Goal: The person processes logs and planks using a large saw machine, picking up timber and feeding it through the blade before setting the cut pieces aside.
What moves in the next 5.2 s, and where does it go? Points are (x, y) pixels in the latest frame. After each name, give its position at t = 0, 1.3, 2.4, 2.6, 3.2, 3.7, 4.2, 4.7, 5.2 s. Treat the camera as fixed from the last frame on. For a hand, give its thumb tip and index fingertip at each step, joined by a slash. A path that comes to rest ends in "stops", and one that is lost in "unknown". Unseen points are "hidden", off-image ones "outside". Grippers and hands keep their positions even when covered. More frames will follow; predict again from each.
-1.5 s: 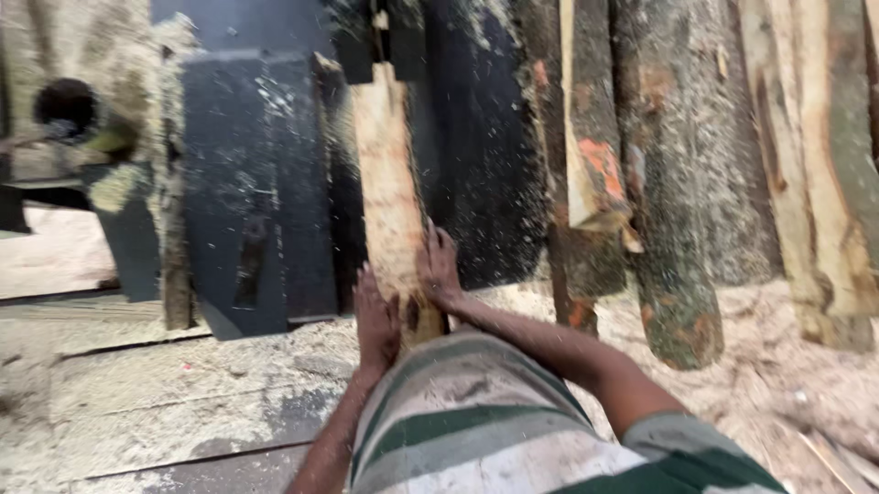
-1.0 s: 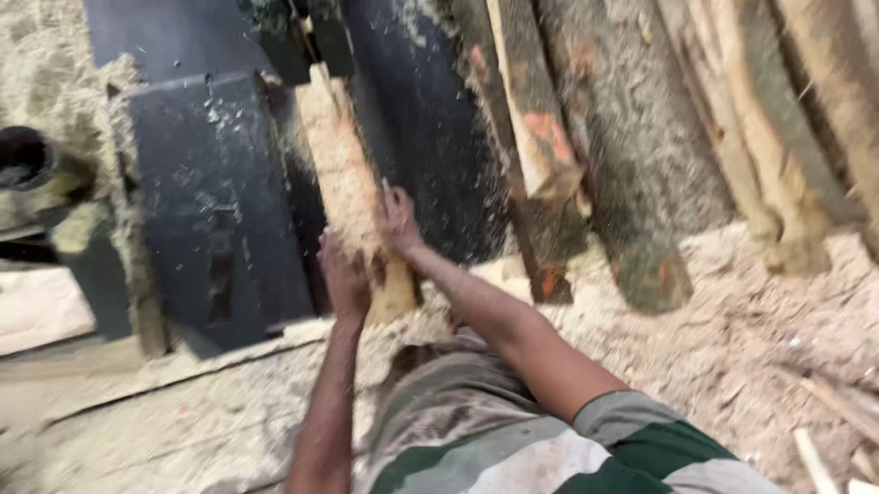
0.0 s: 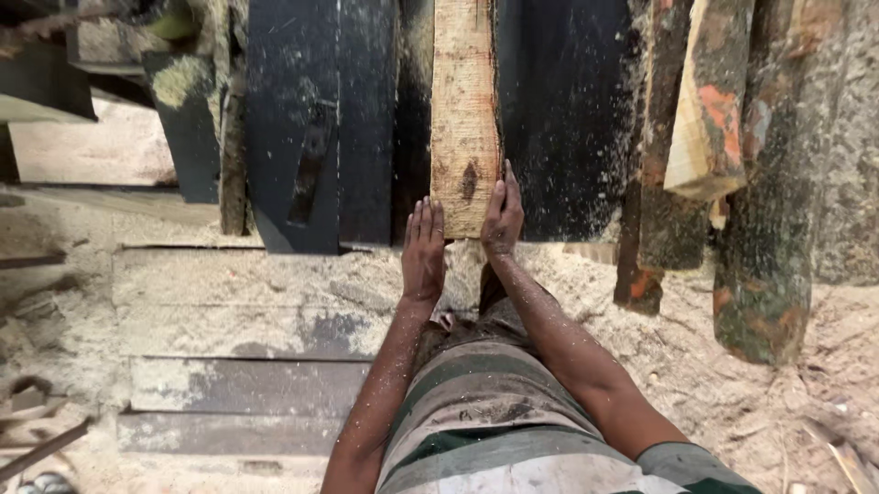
pale sawn plank: (464, 117) (454, 20) hidden hidden hidden hidden hidden hidden hidden
bark-edged timber with orange-painted end: (711, 89) (711, 89) (710, 33) (643, 112) (542, 193) (481, 267) (448, 353) (453, 341) (445, 279)
left hand: (425, 236)/(432, 201) (442, 314)/(431, 299) (381, 362)/(373, 359) (414, 367)/(414, 364) (503, 314)/(505, 316) (470, 458)/(453, 423) outside outside (450, 475)/(423, 434)
right hand: (500, 182)/(508, 161) outside (652, 117)/(733, 74) (585, 210)/(660, 161) (474, 371)/(540, 311) (464, 404)/(505, 360) outside/(483, 458) (448, 485)/(484, 436) (441, 416)/(477, 369)

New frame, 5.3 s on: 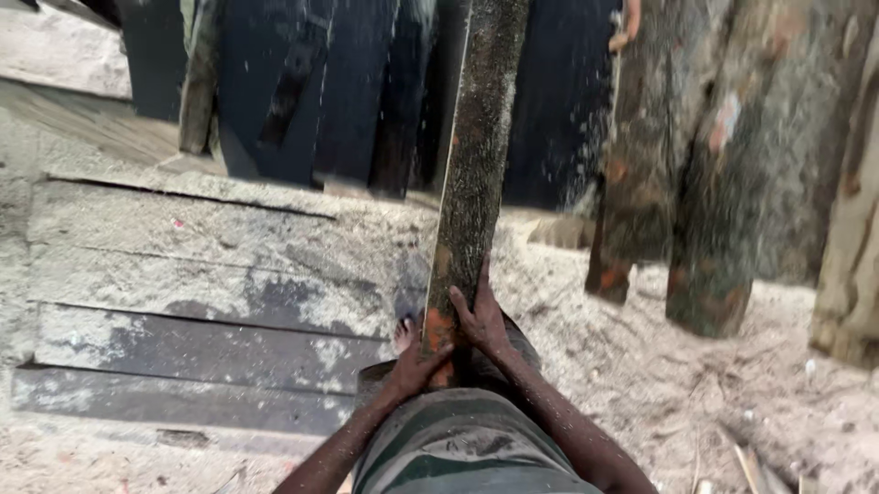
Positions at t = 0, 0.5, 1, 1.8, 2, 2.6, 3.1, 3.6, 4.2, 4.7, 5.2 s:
bark-edged timber with orange-painted end: (475, 165) (506, 72) (501, 32) outside outside (534, 28) (558, 94) (494, 176) (401, 287) (410, 241) (480, 89)
left hand: (451, 348)/(432, 314) (500, 221)/(457, 175) (510, 116)/(461, 79) (377, 359)/(370, 360) (397, 402)/(394, 407) (352, 368)/(337, 360) (456, 265)/(453, 277) (470, 288)/(478, 301) (372, 462)/(380, 450) (393, 413)/(400, 412) (447, 264)/(437, 282)
right hand: (457, 290)/(493, 256) (499, 144)/(528, 114) (516, 36)/(532, 6) (510, 21)/outside outside (536, 259)/(557, 230) (536, 449)/(545, 446) (521, 428)/(534, 414) (408, 328)/(439, 298) (419, 295)/(456, 256) (456, 211)/(497, 170)

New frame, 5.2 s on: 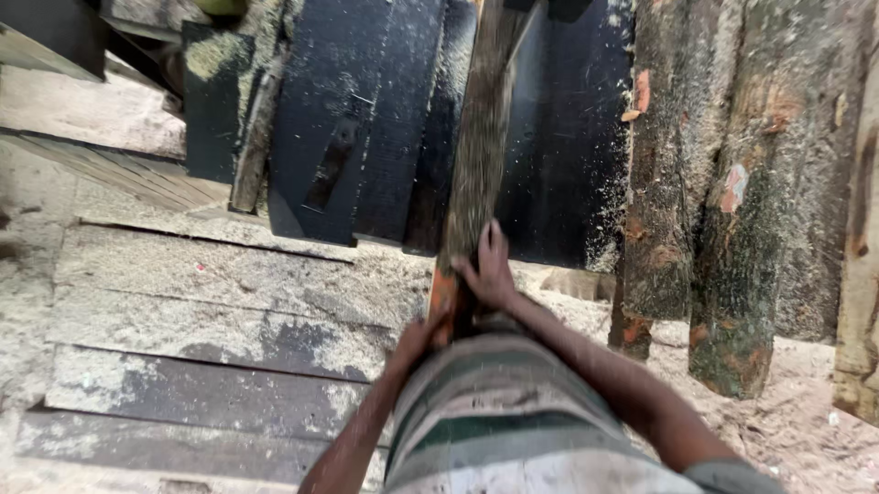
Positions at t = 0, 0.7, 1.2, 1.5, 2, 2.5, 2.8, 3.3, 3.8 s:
bark-edged timber with orange-painted end: (477, 158) (444, 97) (490, 103) (393, 59) stops
short flat pointed stick: (258, 137) (258, 137) (258, 137) (258, 137) (338, 144) (383, 210) (410, 249) (436, 271) (486, 276)
left hand: (446, 312)/(436, 330) (426, 241)/(441, 250) (452, 228)/(455, 210) (294, 182)/(244, 173) (312, 194)/(294, 192) (370, 208)/(356, 202) (414, 269)/(406, 250) (428, 326)/(436, 303) (430, 331)/(439, 311)
right hand: (454, 261)/(489, 223) (456, 222)/(466, 174) (495, 190)/(504, 171) (525, 249)/(541, 212) (520, 245)/(545, 206) (504, 255)/(525, 222) (437, 291)/(424, 268) (434, 310)/(429, 297) (435, 316)/(438, 292)

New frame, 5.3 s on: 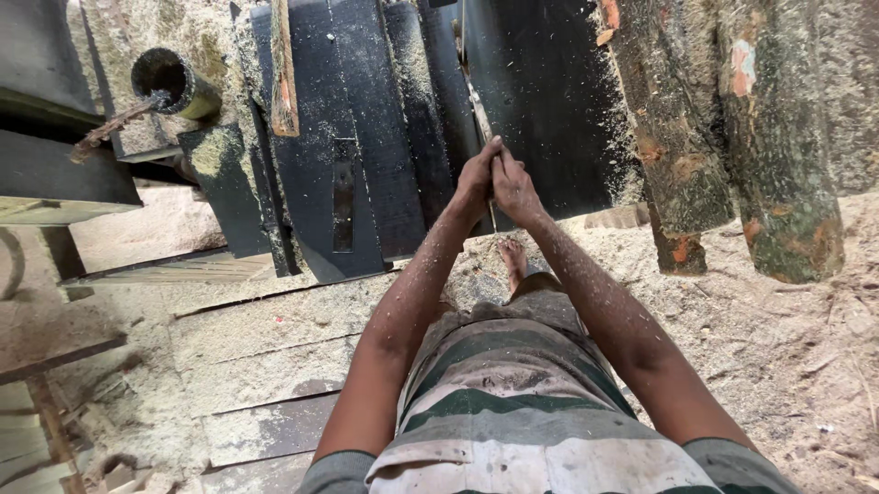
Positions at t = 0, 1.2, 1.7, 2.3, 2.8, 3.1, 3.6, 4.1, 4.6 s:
short flat pointed stick: (481, 118) (478, 107) (475, 95) (481, 95) (479, 99) (473, 85) (478, 82) (473, 82) (459, 88)
left hand: (496, 139)/(513, 159) (494, 141)/(509, 161) (487, 121)/(497, 136) (494, 133)/(507, 154) (496, 126)/(502, 144) (492, 128)/(505, 150) (489, 109)/(496, 133) (489, 108)/(499, 135) (472, 95)/(477, 122)
right hand: (497, 158)/(499, 146) (495, 159)/(499, 146) (485, 132)/(489, 125) (495, 148)/(496, 145) (494, 140)/(493, 143) (486, 139)/(483, 135) (487, 121)/(494, 109) (487, 120)/(485, 125) (466, 107)/(470, 98)

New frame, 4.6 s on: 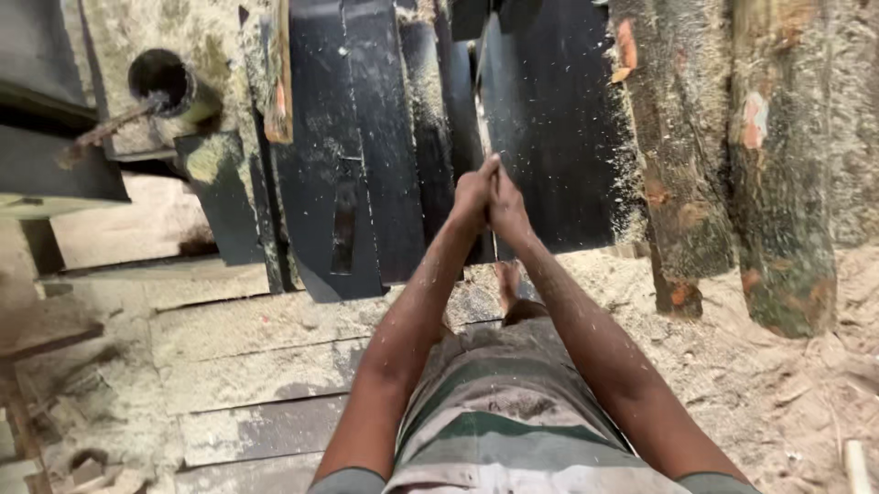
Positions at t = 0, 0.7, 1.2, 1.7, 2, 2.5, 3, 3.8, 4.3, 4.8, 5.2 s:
short flat pointed stick: (483, 130) (497, 195) (502, 159) (490, 153) (487, 118) (533, 140) (511, 178) (497, 94) (482, 72) (423, 209) (340, 202)
left hand: (496, 140)/(496, 165) (519, 237)/(518, 246) (517, 206)/(518, 222) (500, 193)/(505, 212) (497, 162)/(500, 183) (530, 216)/(530, 221) (537, 254)/(533, 254) (512, 151)/(525, 167) (485, 124)/(498, 135) (471, 269)/(471, 266) (358, 270)/(331, 259)
right hand: (489, 154)/(493, 142) (519, 252)/(522, 232) (516, 223)/(518, 208) (498, 205)/(504, 193) (496, 174)/(493, 173) (522, 230)/(533, 209) (532, 269)/(526, 248) (511, 174)/(516, 153) (491, 140)/(490, 133) (454, 291)/(464, 250) (500, 304)/(508, 270)

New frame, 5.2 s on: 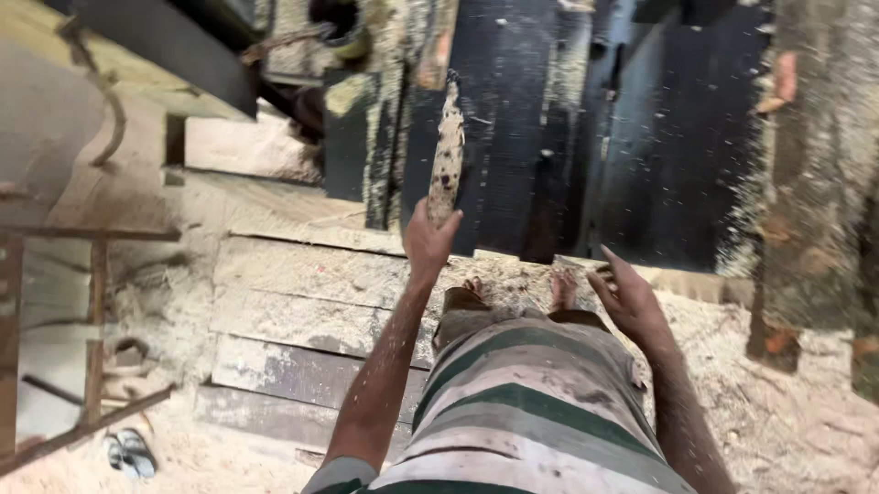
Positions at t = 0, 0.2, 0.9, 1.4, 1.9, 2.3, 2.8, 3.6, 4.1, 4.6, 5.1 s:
short flat pointed stick: (445, 154) (416, 135) (425, 133) (388, 122) stops
bark-covered log with orange knot: (817, 151) (817, 151) (817, 151) (856, 148) (692, 160) (582, 257) (561, 279) (602, 170) (602, 96) (617, 80) (620, 26)
left hand: (457, 213)/(432, 199) (430, 194)/(416, 182) (427, 175)/(404, 162) (553, 302)/(543, 297) (594, 294)/(591, 293) (540, 409)/(536, 404) (536, 439)/(525, 423) (574, 362)/(546, 299) (610, 225)/(569, 165) (599, 191)/(571, 163) (525, 286)/(514, 279)
right hand: (589, 278)/(604, 248) (585, 299)/(597, 270) (657, 372)/(678, 352) (766, 269)/(869, 245) (586, 330)/(628, 307) (550, 385)/(582, 347) (539, 408)/(572, 370) (571, 305)/(602, 270) (593, 173)/(623, 137) (613, 196)/(633, 155) (646, 63)/(659, 18)

